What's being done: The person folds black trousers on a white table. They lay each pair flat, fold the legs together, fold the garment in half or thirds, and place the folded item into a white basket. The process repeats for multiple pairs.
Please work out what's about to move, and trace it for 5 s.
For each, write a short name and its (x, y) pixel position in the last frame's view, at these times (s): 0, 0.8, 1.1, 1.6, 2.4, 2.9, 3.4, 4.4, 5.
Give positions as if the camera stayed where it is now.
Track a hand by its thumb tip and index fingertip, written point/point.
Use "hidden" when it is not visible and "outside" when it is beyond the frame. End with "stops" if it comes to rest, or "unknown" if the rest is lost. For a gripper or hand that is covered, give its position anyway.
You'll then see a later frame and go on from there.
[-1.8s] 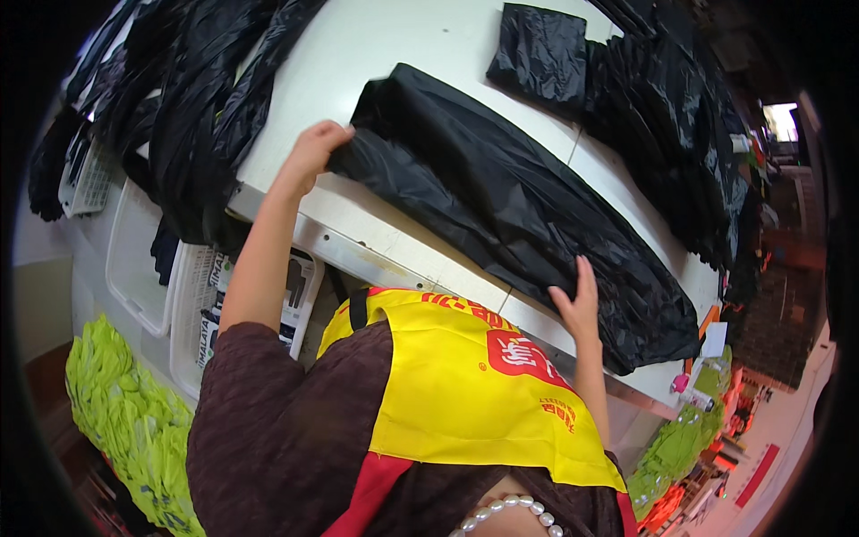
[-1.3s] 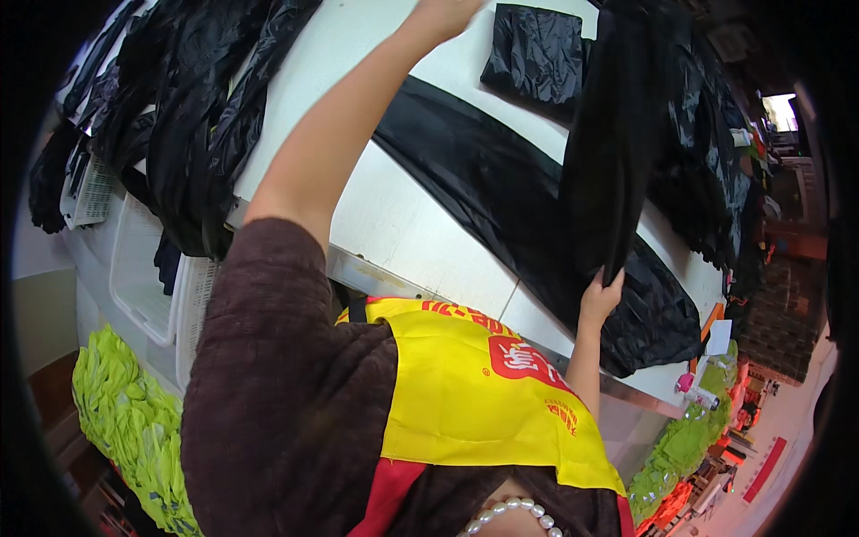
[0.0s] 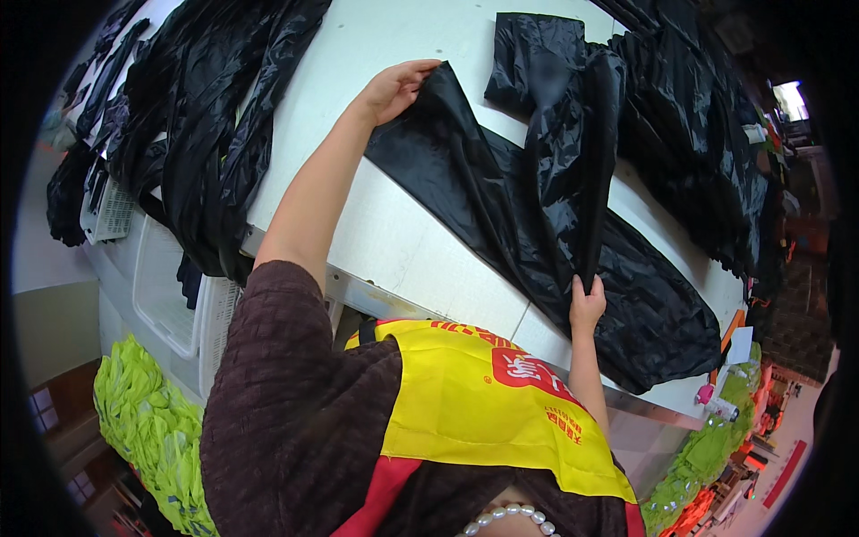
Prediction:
black trousers: (564, 242) (554, 246) (560, 253) (569, 249) (623, 266) (561, 256) (552, 250) (558, 257) (552, 241)
left hand: (425, 70)/(442, 71) (340, 176)/(327, 167) (412, 210)/(415, 176) (543, 86)/(535, 69) outside (351, 156)/(337, 152) (345, 153)/(324, 157) (317, 174)/(317, 184) (324, 173)/(313, 184)
right hand: (579, 277)/(587, 273) (585, 270)/(590, 260) (574, 266)/(589, 252) (565, 276)/(575, 259) (630, 362)/(647, 341) (639, 374)/(647, 349) (637, 371)/(647, 348) (639, 375)/(651, 356) unknown

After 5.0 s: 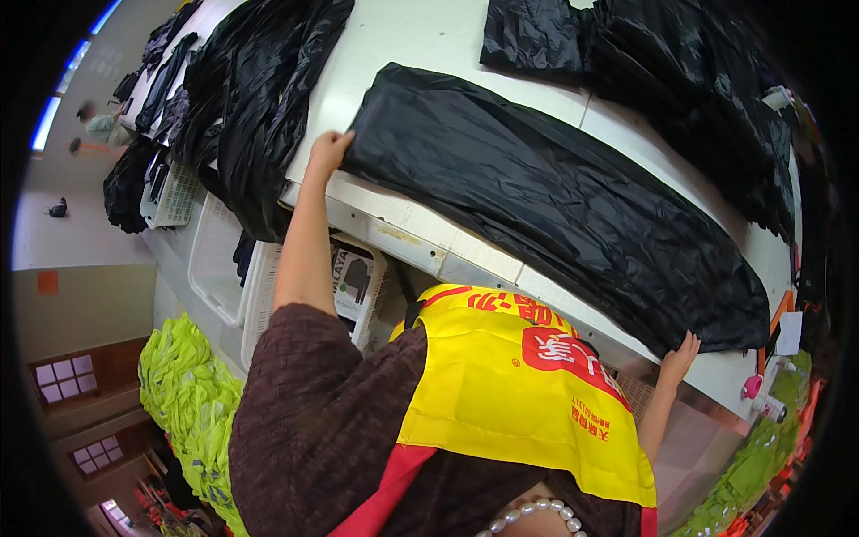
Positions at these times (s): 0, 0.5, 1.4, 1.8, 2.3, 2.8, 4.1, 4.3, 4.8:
black trousers: (570, 195) (597, 207) (595, 242) (580, 243) (587, 243) (583, 237) (559, 208) (559, 202) (570, 208)
left hand: (353, 134)/(345, 146) (311, 120)/(305, 115) (389, 231)/(392, 188) (390, 256)/(408, 224) (357, 216)/(368, 200) (354, 141)/(350, 115) (363, 120)/(345, 106) (340, 119)/(321, 109) (341, 139)/(348, 145)

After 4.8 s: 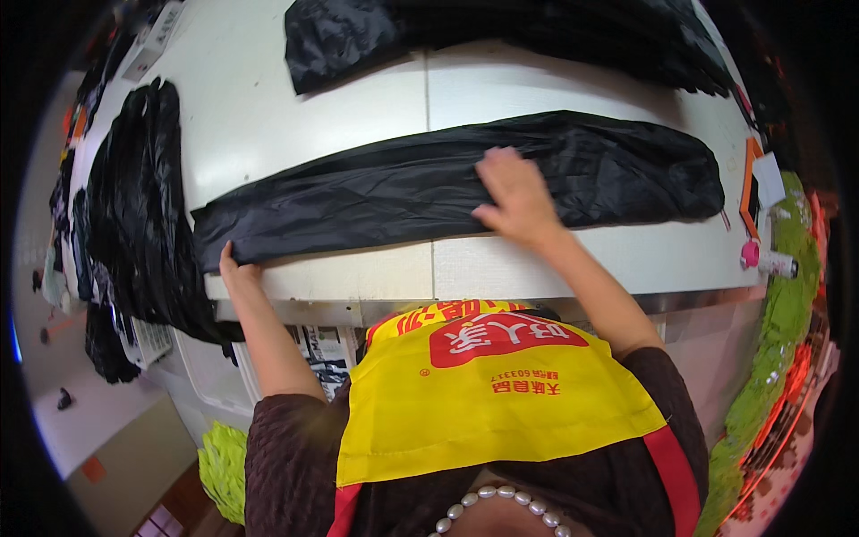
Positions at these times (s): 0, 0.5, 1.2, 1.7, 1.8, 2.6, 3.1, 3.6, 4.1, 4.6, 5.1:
black trousers: (456, 184) (522, 182) (558, 172) (514, 178) (507, 180) (565, 172) (541, 164) (541, 160) (512, 186) (267, 63) (321, 18)
left hand: (230, 239)/(239, 237) outside (549, 203)/(570, 173) (399, 164)/(367, 138) (353, 175)/(318, 168) (542, 211)/(533, 149) (520, 195)/(488, 150) (545, 210)/(541, 175) (475, 241)/(438, 221) (244, 114)/(232, 98) (325, 73)/(309, 51)
right hand: (480, 212)/(484, 166) (380, 283)/(359, 234) (447, 311)/(450, 302) (615, 152)/(631, 129) (607, 150)/(618, 122) (513, 177)/(491, 156) (526, 177)/(512, 169) (585, 157)/(607, 136) (545, 199)/(544, 182) (313, 30)/(320, 7) (354, 24)/outside

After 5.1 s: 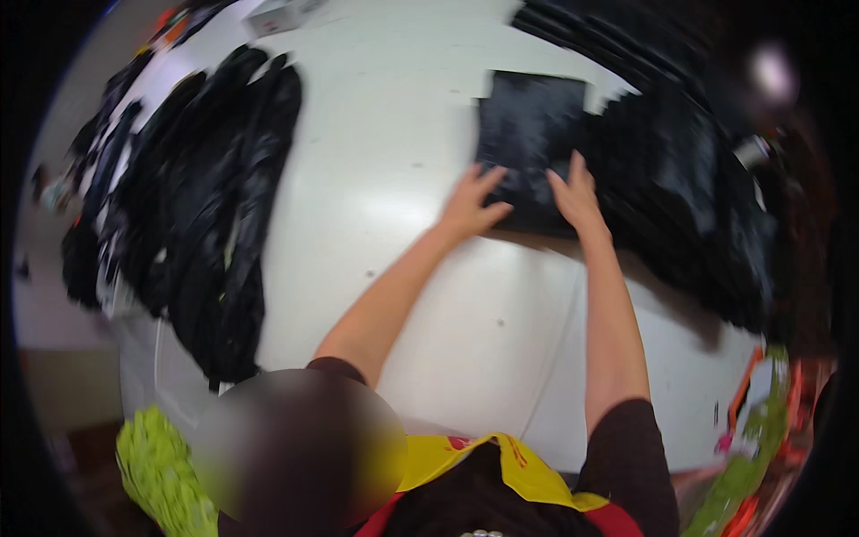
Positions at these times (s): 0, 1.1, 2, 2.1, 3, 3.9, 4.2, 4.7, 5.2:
black trousers: hidden (423, 387) (514, 513) (497, 514) outside outside outside outside outside
left hand: (505, 208)/(500, 171) (470, 493)/(474, 472) outside outside outside outside outside outside unknown
right hand: (553, 175)/(577, 152) (481, 282)/(458, 287) (532, 478)/(522, 450) (524, 482)/(515, 456) outside outside outside (604, 528)/(618, 520) outside

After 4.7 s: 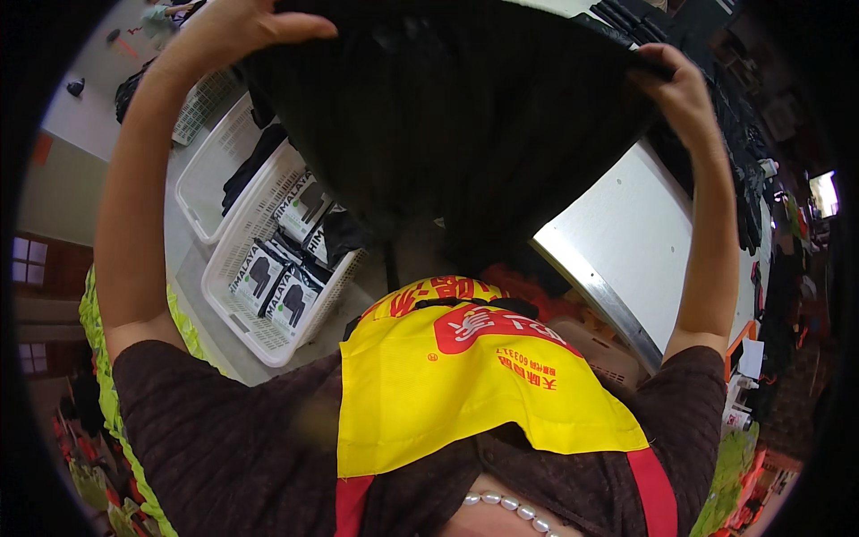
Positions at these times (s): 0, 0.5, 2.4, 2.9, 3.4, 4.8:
black trousers: (443, 121) (451, 113) (453, 104) (391, 91) hidden (565, 150)
left hand: (310, 23)/(284, 9) (173, 16)/(169, 3) (235, 172)/(271, 153) (243, 134)/(248, 125) unknown
right hand: (633, 74)/(633, 51) (605, 66)/(568, 32) (698, 19)/outside outside unknown

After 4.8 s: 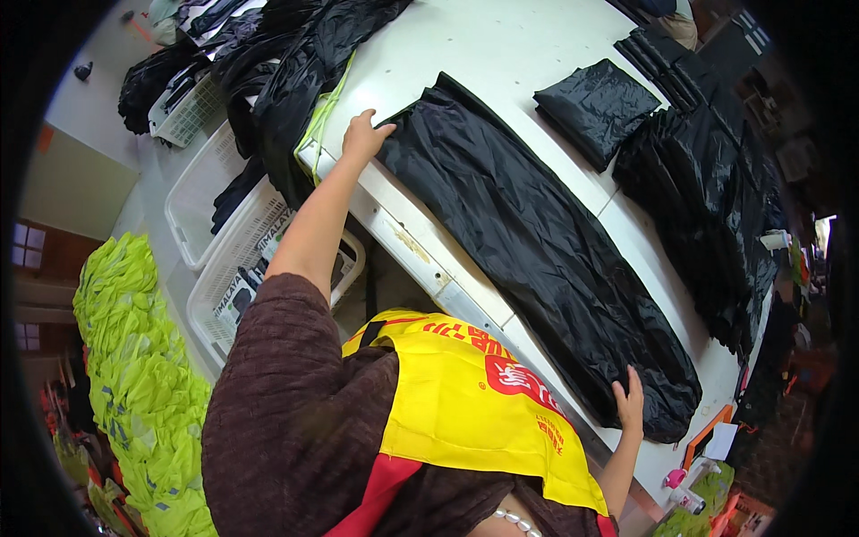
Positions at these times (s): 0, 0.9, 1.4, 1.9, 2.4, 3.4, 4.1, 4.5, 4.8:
black trousers: (544, 248) (544, 235) (536, 242) (583, 251) (540, 286) (570, 295) (578, 317) (604, 339) (599, 330)
left hand: (388, 125)/(377, 123) outside (377, 140)/(367, 145) (406, 65)/(425, 53) (330, 107)/(307, 107) (484, 233)/(500, 200) (659, 321)/(651, 311) (652, 340)/(647, 321) (647, 341)/(654, 333)
right hand: (615, 387)/(630, 368) (608, 419)/(616, 385) (607, 421)/(621, 392) (655, 416)/(670, 402) (559, 407)/(576, 397) (676, 358)/(691, 344) (667, 370)/(675, 364) (676, 441)/(682, 435) (679, 434)/(679, 436)

